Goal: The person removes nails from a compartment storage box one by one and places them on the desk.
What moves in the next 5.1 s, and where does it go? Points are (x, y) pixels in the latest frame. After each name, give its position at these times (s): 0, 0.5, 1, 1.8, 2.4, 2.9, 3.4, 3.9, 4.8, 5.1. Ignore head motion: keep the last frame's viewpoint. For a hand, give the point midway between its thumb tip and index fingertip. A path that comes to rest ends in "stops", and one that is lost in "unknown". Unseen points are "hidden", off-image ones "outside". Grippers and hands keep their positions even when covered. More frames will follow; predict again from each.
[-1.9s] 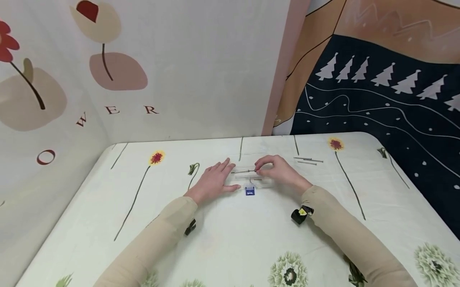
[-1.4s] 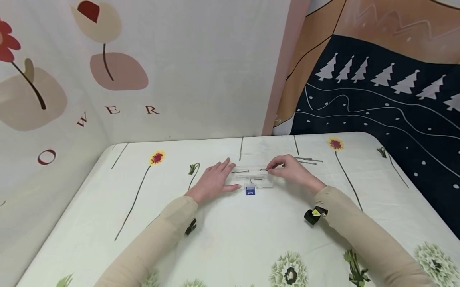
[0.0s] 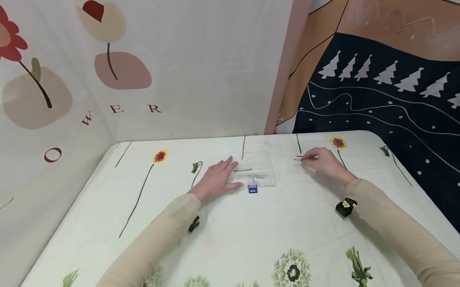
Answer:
right hand: (297, 161) (299, 160) (300, 159) (281, 162) (264, 169) (251, 176) stops

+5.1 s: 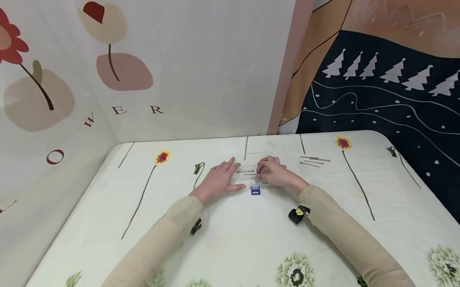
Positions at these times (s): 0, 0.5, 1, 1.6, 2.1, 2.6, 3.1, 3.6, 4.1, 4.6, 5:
long steel nail: (252, 175) (254, 172) (263, 169) (278, 167) (289, 165) (305, 163) (322, 164) (330, 164) (316, 163) stops
right hand: (252, 177) (253, 175) (263, 170) (275, 166) (287, 163) (303, 161) (319, 161) (325, 160) (319, 159) (307, 163) (292, 167)

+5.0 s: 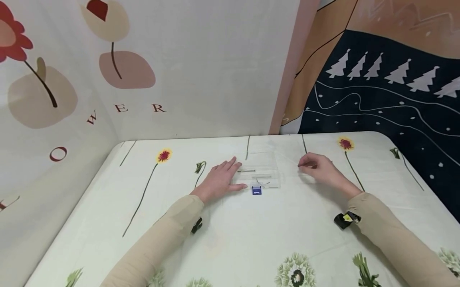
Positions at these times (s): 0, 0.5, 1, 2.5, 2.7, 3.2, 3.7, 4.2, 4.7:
steel nail: (262, 178) (262, 178) (262, 178) (262, 174) (263, 174) (263, 173) (263, 173) (270, 167) (294, 162)
right hand: (294, 167) (276, 167) (264, 174) (261, 176) (262, 176) (263, 174) (262, 174) (269, 167) (293, 162)

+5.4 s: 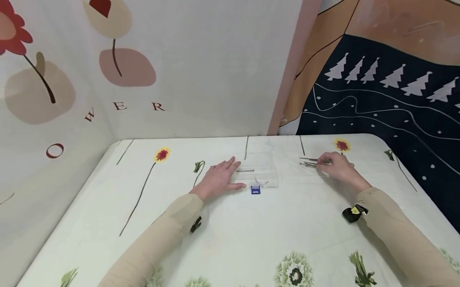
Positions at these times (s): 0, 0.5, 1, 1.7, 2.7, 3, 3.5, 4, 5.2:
right hand: (311, 165) (313, 164) (298, 163) (262, 167) (247, 174) stops

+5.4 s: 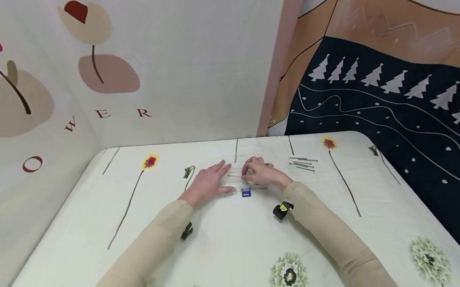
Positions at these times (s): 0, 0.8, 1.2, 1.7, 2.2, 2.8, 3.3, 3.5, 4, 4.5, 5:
long steel nail: (236, 176) (253, 169) (276, 163) (293, 161) (298, 167) stops
right hand: (237, 178) (255, 172) (277, 165) (294, 165) (298, 169) (293, 167) (268, 175) (259, 177) (250, 182) (250, 185) (253, 187)

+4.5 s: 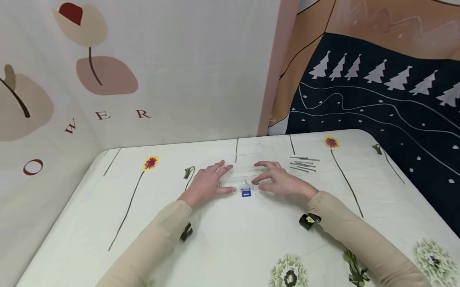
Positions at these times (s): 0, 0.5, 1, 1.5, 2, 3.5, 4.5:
small thin nail: (256, 184) (256, 185) (256, 185) (256, 185) (256, 186) (265, 172) (279, 171)
right hand: (250, 185) (253, 187) (253, 189) (252, 188) (252, 187) (259, 172) (276, 170)

